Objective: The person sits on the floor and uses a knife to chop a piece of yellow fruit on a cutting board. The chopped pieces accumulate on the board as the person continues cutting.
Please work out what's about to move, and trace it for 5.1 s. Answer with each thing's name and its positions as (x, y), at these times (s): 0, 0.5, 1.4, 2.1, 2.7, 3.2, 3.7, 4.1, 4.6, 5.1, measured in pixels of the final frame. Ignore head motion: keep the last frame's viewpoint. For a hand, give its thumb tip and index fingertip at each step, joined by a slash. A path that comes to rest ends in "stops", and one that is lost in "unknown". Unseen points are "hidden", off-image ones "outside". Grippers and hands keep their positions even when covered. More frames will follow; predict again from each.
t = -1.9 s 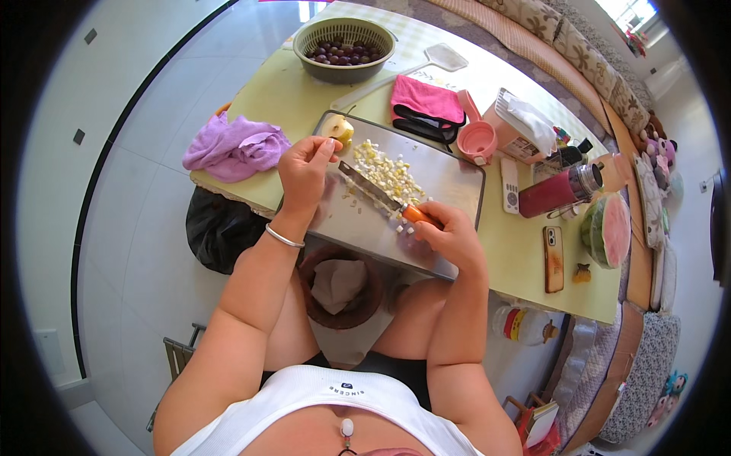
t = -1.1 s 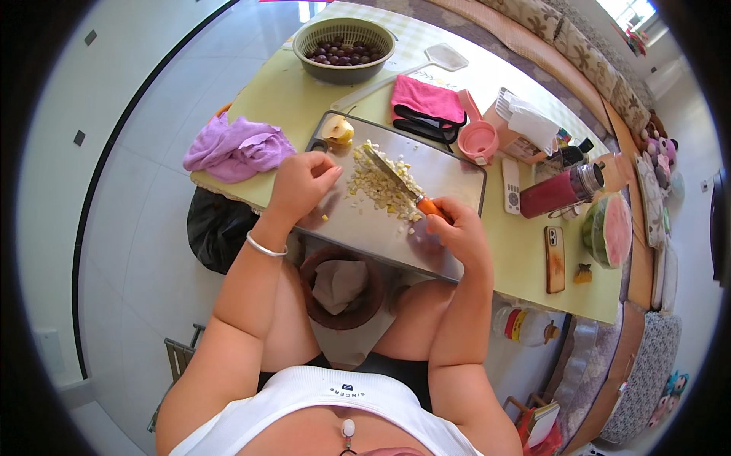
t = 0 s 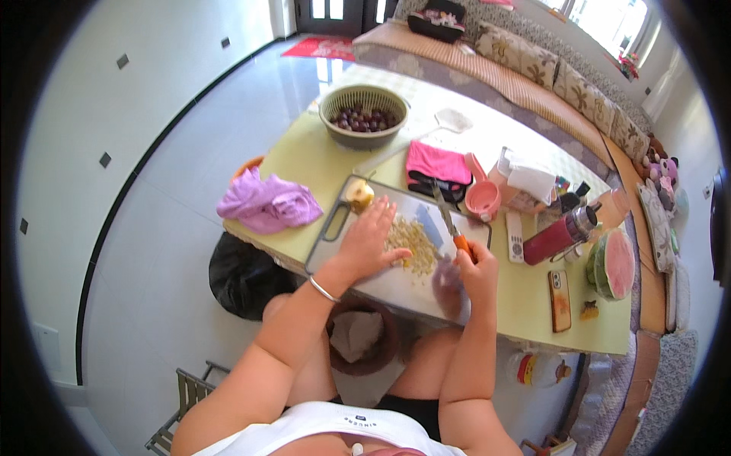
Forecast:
orange-handled knife: (450, 225) (429, 239) (418, 240) (418, 238) (414, 245) (415, 247) (415, 244) (412, 251) stops
left hand: (409, 254)/(391, 203) (407, 252)/(394, 216) (379, 226)/(379, 215) (378, 224)/(378, 219) (371, 220)/(374, 216) (371, 220)/(374, 217) (368, 218)/(371, 214) (363, 215)/(366, 212) (361, 213)/(364, 210) (358, 212)/(361, 209)
right hand: (460, 251)/(460, 246) (445, 263)/(442, 260) (437, 268)/(435, 261) (438, 267)/(434, 260) (438, 270)/(432, 265) (437, 270)/(433, 266) (439, 271)/(434, 266) (437, 274)/(433, 268) stops

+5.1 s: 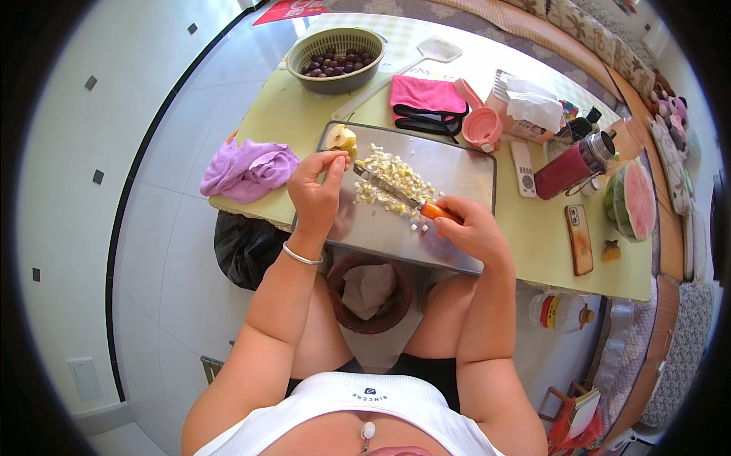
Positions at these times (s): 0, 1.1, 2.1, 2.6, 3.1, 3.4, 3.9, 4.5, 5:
orange-handled knife: (404, 197) (408, 193) (422, 194) (409, 202) (421, 195) (456, 164) (440, 169) stops
right hand: (438, 221)/(434, 216) (445, 222)/(439, 214) (454, 217)/(446, 211) (452, 228)/(443, 221) (458, 217)/(450, 210) (474, 194)/(469, 187) (458, 199)/(456, 191) stops

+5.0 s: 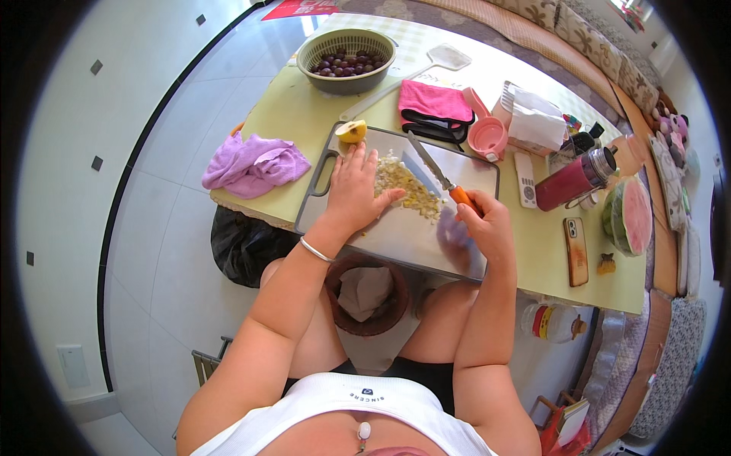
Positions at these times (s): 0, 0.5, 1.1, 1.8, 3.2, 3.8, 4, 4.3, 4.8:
orange-handled knife: (441, 177) (430, 187) (426, 183) (419, 191) (415, 187) (415, 186) (413, 192) (411, 194) (406, 200)
left hand: (400, 190)/(371, 150) (384, 176)/(374, 159) (378, 182)/(380, 166) (380, 185)/(385, 173) (372, 174)/(374, 170) (374, 178)/(374, 174) (369, 176)/(367, 173) (365, 173)/(362, 171) (358, 162)/(357, 161)
right hand: (459, 207)/(458, 198) (452, 214)/(450, 205) (448, 212)/(444, 206) (441, 218)/(441, 210) (441, 219)/(438, 211) (439, 219)/(437, 212) (438, 220)/(437, 214) stops

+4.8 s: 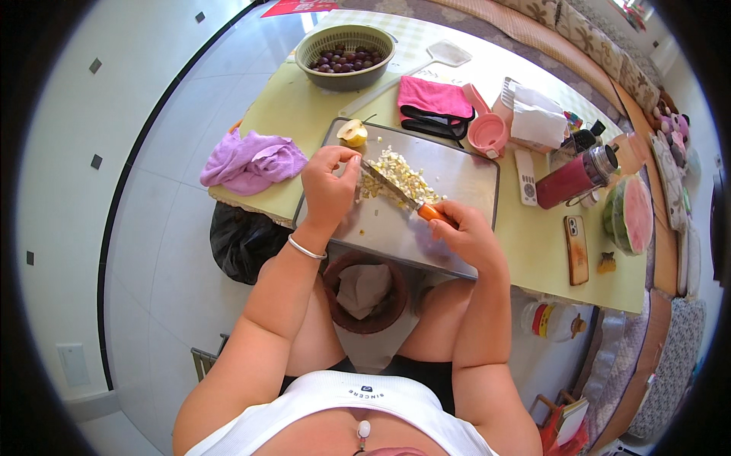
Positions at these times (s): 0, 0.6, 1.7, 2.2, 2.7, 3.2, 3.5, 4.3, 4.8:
orange-handled knife: (404, 197) (402, 198) (410, 197) (402, 198) (404, 200) (404, 198) (401, 201) (416, 191) (424, 182)
left hand: (356, 159)/(355, 157) (341, 151)/(344, 147) (341, 151)/(344, 147) (341, 151)/(345, 148) (341, 152)/(344, 148) (341, 152)/(344, 148) (339, 150)/(342, 147) (337, 188)/(331, 188) (371, 201)/(367, 185)
right hand: (433, 221)/(432, 214) (432, 223)/(431, 217) (437, 221)/(435, 215) (434, 224)/(432, 219) (435, 224)/(433, 219) (435, 225)/(432, 219) (434, 226)/(431, 220) (443, 218)/(439, 213) (447, 212)/(443, 206)

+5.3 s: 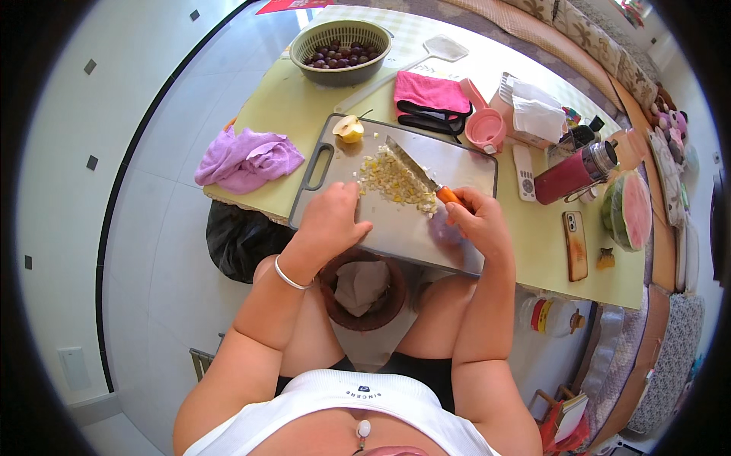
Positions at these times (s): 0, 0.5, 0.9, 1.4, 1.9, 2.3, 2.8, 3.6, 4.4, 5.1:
orange-handled knife: (427, 180) (440, 170) (426, 174) (426, 174) (419, 180) (417, 177) (411, 186) (413, 180) (418, 176) (422, 174)
left hand: (363, 220)/(357, 192) (362, 204)/(354, 171) (371, 200)/(365, 170) (367, 178)/(362, 166) (362, 167)/(358, 159) (359, 161)/(358, 156) (351, 156)/(352, 153) stops
right hand: (449, 204)/(446, 200) (455, 198)/(451, 193) (446, 201)/(441, 196) (447, 200)/(441, 198) (442, 204)/(438, 201) (441, 205)/(435, 201) (434, 210)/(431, 206) (436, 210)/(431, 205) (442, 204)/(437, 200) (442, 203)/(437, 200)

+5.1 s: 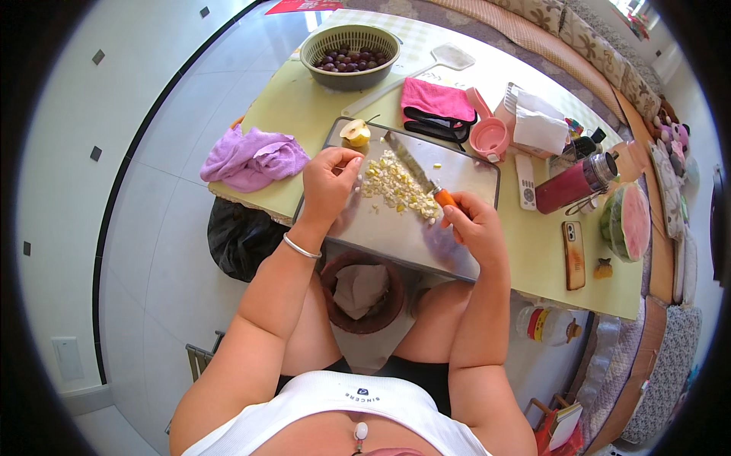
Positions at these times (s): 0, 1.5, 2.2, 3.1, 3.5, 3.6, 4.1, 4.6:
orange-handled knife: (426, 180) (495, 188) (473, 185) (438, 178) (415, 177) (419, 182) (430, 180) (420, 184)
right hand: (444, 209)/(440, 206) (507, 216)/(509, 213) (492, 215)/(491, 212) (456, 206)/(455, 198) (437, 200)/(436, 191) (441, 202)/(438, 194) (454, 207)/(447, 203) (444, 206)/(437, 204)

